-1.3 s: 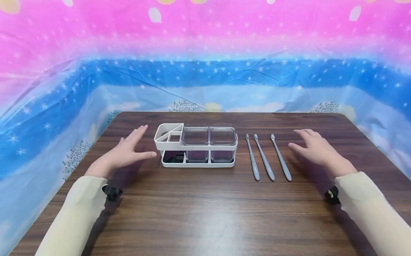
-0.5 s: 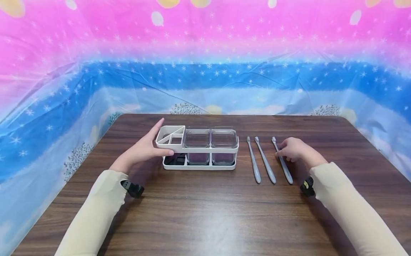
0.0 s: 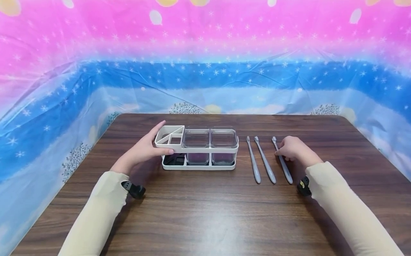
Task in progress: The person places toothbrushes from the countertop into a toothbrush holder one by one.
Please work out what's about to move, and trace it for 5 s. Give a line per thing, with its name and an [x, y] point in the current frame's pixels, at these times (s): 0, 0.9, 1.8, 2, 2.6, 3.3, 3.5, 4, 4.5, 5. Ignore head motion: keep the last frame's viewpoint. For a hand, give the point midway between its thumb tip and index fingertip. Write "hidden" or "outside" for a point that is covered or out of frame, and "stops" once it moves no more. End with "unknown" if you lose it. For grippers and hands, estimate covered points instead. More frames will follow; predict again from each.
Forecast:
gray toothbrush: [283, 161] [276, 160] [279, 160] [279, 159] [272, 127] [230, 107] [218, 103] [186, 100] [176, 124] [174, 137]
right hand: [271, 153] [267, 149] [266, 151] [267, 148] [259, 115] [222, 94] [211, 91] [183, 90] [172, 114] [171, 127]

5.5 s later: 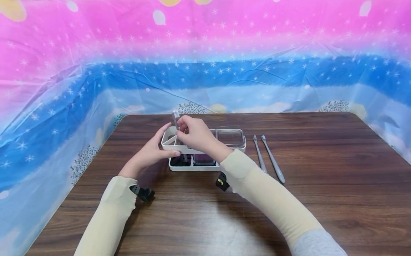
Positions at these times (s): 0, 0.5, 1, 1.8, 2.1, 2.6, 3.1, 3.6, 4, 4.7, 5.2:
right hand: [175, 129] [174, 129] [176, 128] [240, 103] [258, 108] [265, 121] [262, 138] [260, 144] [260, 147] [261, 146] [261, 140]

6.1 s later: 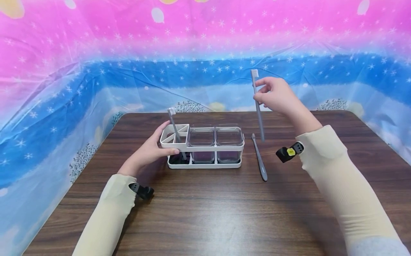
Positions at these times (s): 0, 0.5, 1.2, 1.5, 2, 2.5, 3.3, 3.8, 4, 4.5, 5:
gray toothbrush: [258, 106] [232, 94] [194, 98] [188, 100] [184, 118] [183, 131] [185, 134] stops
right hand: [247, 92] [225, 81] [190, 84] [185, 91] [180, 107] [178, 120] [180, 125] [181, 125] [184, 124] [215, 107] [242, 114]

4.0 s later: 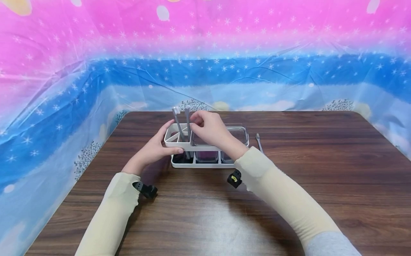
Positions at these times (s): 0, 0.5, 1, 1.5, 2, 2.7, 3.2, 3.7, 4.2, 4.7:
gray toothbrush: [262, 151] [262, 151] [262, 151] [262, 151] [262, 151] [265, 159] [265, 159] [265, 156] [269, 138] [263, 119]
right hand: [188, 123] [219, 107] [247, 114] [255, 127] [253, 138] [253, 147] [254, 150] [255, 144] [258, 125] [251, 107]

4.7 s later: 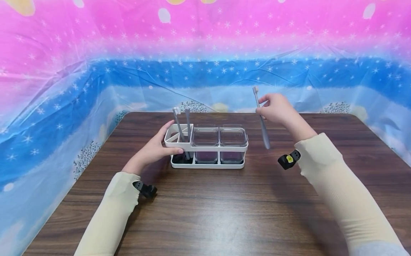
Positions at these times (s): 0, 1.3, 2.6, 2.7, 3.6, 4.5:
gray toothbrush: [262, 119] [205, 105] [184, 131] [184, 133] [185, 140] [187, 142]
right hand: [251, 108] [200, 98] [179, 122] [179, 124] [180, 133] [182, 135]

